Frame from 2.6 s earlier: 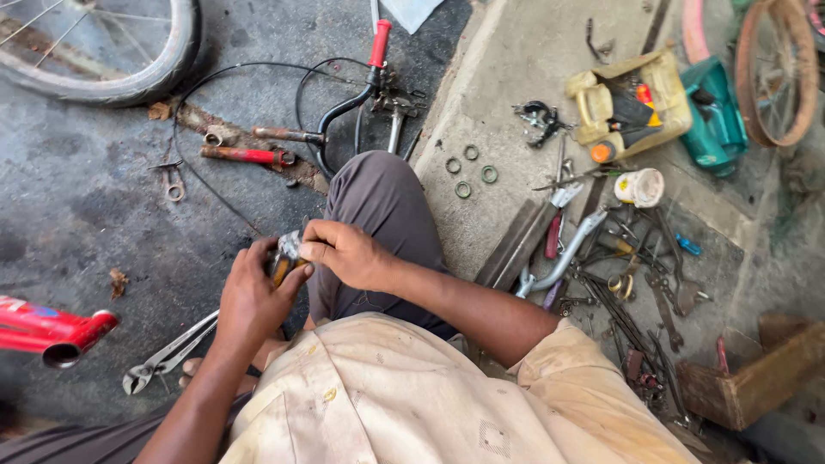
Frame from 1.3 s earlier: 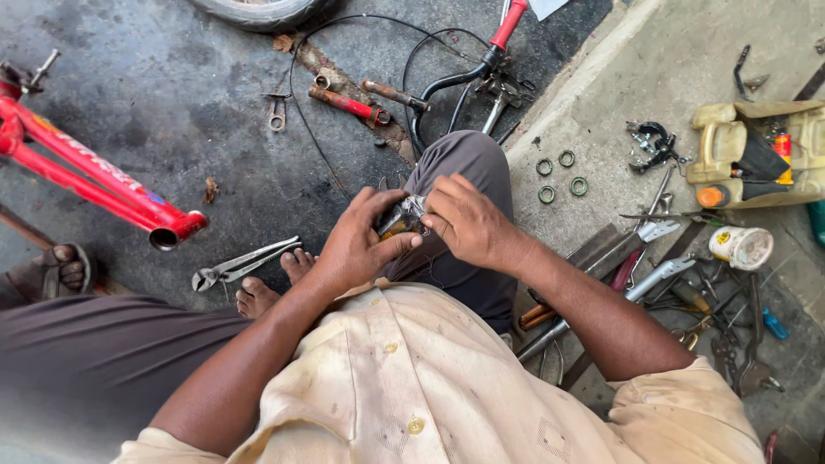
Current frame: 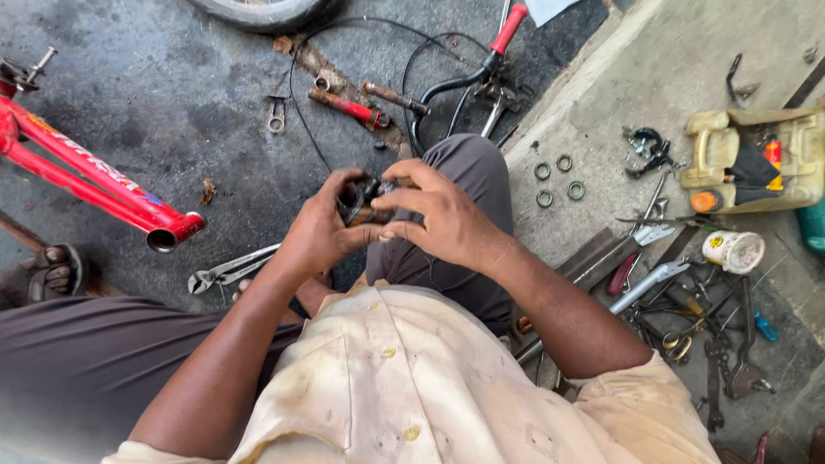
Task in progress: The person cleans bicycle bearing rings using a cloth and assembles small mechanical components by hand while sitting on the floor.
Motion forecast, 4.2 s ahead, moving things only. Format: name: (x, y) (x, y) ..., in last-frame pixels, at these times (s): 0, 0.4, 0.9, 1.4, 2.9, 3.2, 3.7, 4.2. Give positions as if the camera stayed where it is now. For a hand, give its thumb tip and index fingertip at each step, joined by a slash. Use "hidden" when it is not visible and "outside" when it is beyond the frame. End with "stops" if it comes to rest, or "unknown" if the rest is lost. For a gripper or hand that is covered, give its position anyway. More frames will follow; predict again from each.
black pedal with orange reflectors: (353, 206) (377, 235) (376, 225) (379, 224) (359, 224) (339, 207) (342, 225) (341, 211)
black pedal with orange reflectors: (374, 209) hidden hidden hidden hidden (361, 204) (352, 207) (339, 191)
clear plastic wrapper: (375, 196) (384, 228) (379, 220) (381, 218) (366, 226) (356, 222) (383, 217) (394, 180)
red packaging label: hidden (391, 240) (389, 232) (391, 236) hidden hidden (363, 189) (356, 172)
left hand: (391, 241)/(364, 175) (380, 201)/(385, 186) (358, 187)/(381, 182) (357, 193)/(379, 191) (360, 189)/(375, 194) (332, 171)/(361, 184) (319, 182)/(336, 152) (344, 174)/(365, 154)
right hand: (393, 228)/(382, 201) (400, 216)/(404, 207) (393, 203)/(392, 197) (380, 201)/(388, 194) (371, 238)/(384, 231) (372, 245)/(377, 216) (405, 223)/(411, 220) (426, 194)/(436, 188)

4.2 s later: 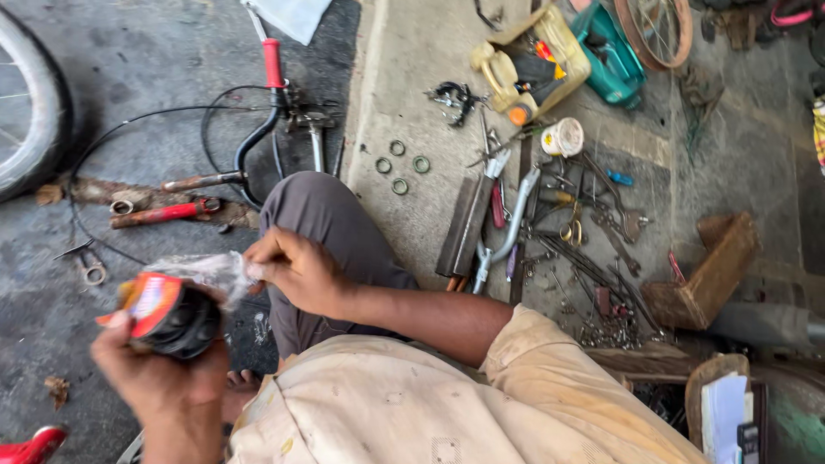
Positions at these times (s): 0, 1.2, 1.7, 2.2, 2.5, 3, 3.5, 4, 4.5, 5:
black pedal with orange reflectors: (188, 330) (175, 328) (164, 334) (244, 227) (390, 127) (403, 139) (393, 135) stops
black pedal with orange reflectors: (168, 317) (171, 302) (157, 309) (257, 211) (400, 117) (432, 136) (418, 144) stops
clear plastic wrapper: (213, 275) (33, 235) (33, 235) (33, 235) (72, 207) hidden hidden hidden hidden hidden
red packaging label: (149, 302) (187, 286) hidden hidden hidden hidden hidden hidden hidden hidden
black brake caliper: (452, 101) (452, 101) (452, 101) (452, 101) (452, 101) (452, 101) (451, 124) (449, 132) (480, 152) (395, 247)
left hand: (131, 315)/(153, 277) (175, 302)/(142, 281) (128, 302)/(122, 281) (123, 243)/(117, 242) (110, 228)/(95, 231) (50, 89)/(29, 75) (261, 228)/(262, 212) (232, 272)/(231, 256) (242, 269)/(245, 257) (258, 265)/(256, 256)
right hand: (249, 271)/(253, 260) (191, 277)/(189, 263) (165, 299)/(134, 233) (254, 240)/(253, 179) (390, 139)/(404, 88) (423, 155)/(443, 110) (460, 131)/(472, 122) (463, 133)/(467, 123) (488, 154)/(491, 140) (400, 243)/(396, 234)

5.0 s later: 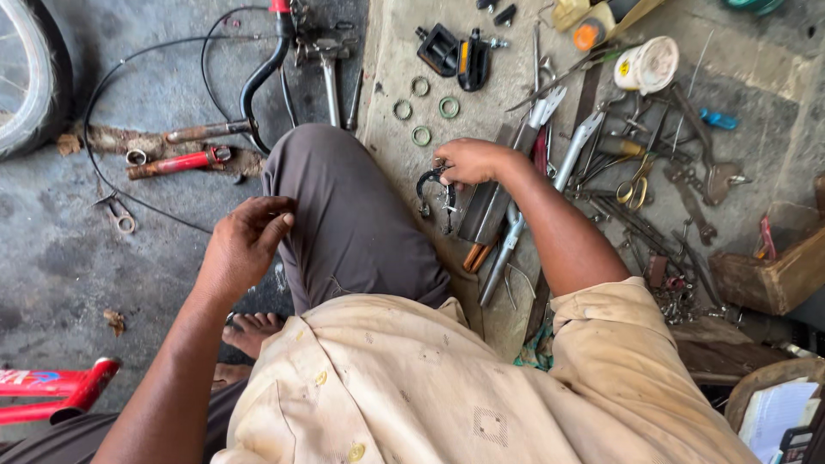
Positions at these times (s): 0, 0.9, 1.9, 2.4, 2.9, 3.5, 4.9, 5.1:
silver brake pivot bolt: hidden (494, 31) (279, 267) (281, 269) (297, 270) (299, 267) (308, 273) (311, 278)
left hand: (287, 218)/(286, 206) (296, 257)/(276, 226) (279, 284)/(270, 265) (288, 282)/(288, 280) (295, 284)/(290, 273) (295, 286)/(288, 267) (309, 286)/(296, 283) (307, 286)/(304, 293)
right hand: (446, 181)/(442, 170) (497, 46)/(497, 23) (282, 241)/(265, 235) (275, 254)/(265, 250) (298, 250)/(291, 243) (297, 241)/(293, 257) (313, 265)/(324, 268) (328, 281)/(319, 271)

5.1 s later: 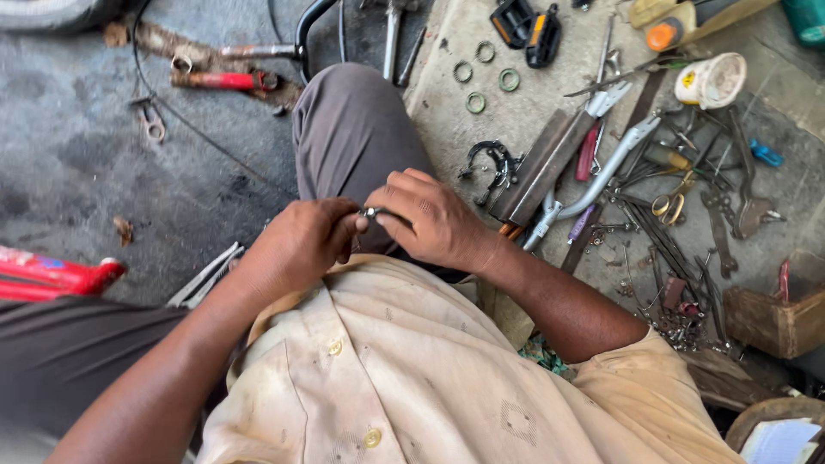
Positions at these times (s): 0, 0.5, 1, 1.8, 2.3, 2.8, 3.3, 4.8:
silver brake pivot bolt: (367, 213) (364, 212) (358, 214) (365, 209) (363, 202) (364, 201) (352, 201) (378, 201)
left hand: (362, 220)/(354, 229) (359, 218)/(346, 210) (357, 219)/(349, 217) (359, 224)/(350, 211) (359, 202)/(362, 217) (361, 214)/(343, 207) (356, 216)/(344, 199) (364, 213)/(368, 180)
right hand: (384, 220)/(379, 206) (382, 220)/(373, 203) (365, 220)/(364, 211) (375, 207)/(369, 198) (369, 198)/(369, 191) (370, 204)/(370, 187) (367, 188)/(360, 169) (385, 171)/(363, 190)

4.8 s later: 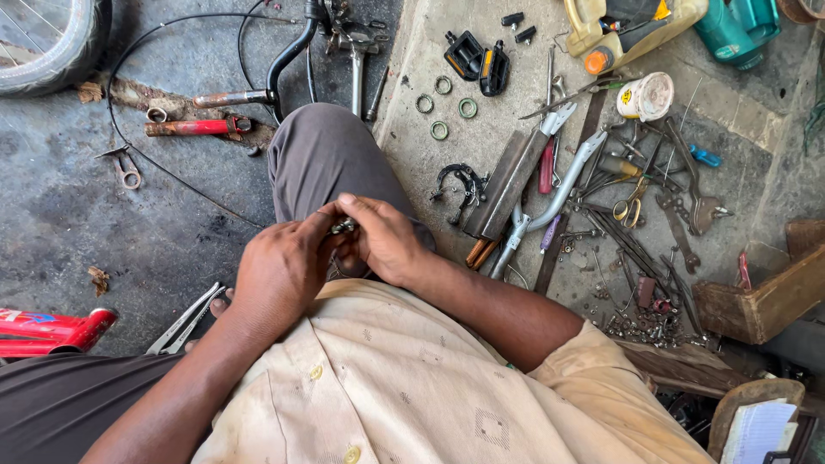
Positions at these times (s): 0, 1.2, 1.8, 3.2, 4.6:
black brake caliper: (460, 188) (460, 188) (453, 186) (461, 209) hidden
silver brake pivot bolt: (343, 227) (310, 229) (317, 233) (317, 240) (317, 246)
small metal nut: (351, 226) (416, 165) stops
left hand: (329, 240)/(330, 208) (318, 236)/(308, 227) (321, 240)/(316, 232) (322, 253)/(318, 239) (312, 256)/(330, 244)
right hand: (347, 197)/(328, 217) (424, 171)/(421, 163) (466, 177)/(474, 163) (470, 173)/(477, 165) (330, 238)/(327, 243)

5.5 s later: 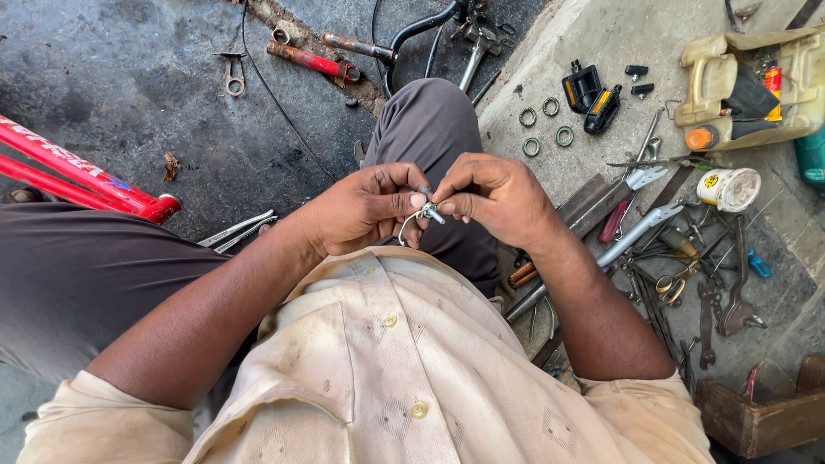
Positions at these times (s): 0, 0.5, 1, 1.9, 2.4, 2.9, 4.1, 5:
silver brake pivot bolt: (431, 210) (427, 211) (413, 181) (430, 177) (413, 174) (419, 183) (425, 192) (430, 200)
silver wire brake spring: (412, 222) (424, 211) (411, 180) (425, 174) (427, 175) (418, 165) (424, 172) (426, 179)
small metal nut: (517, 172) (517, 172) (511, 177) (445, 178) (433, 181) hidden hidden hidden
black curved brake arm: hidden hidden hidden hidden (550, 207) (550, 207) (573, 183) (456, 179)
left hand: (421, 198)/(427, 203) (421, 203)/(416, 199) (405, 175)/(399, 173) (421, 175)/(412, 173) (423, 177)/(415, 175) (416, 177)/(408, 178) (425, 182)/(428, 189) (427, 191)/(427, 198)
right hand: (442, 205)/(440, 199) (470, 202)/(463, 181) (517, 181)/(511, 168) (453, 186)/(455, 178) (435, 188)/(435, 177) (489, 192)/(493, 174) (588, 185)/(586, 175) (471, 182)/(468, 169)

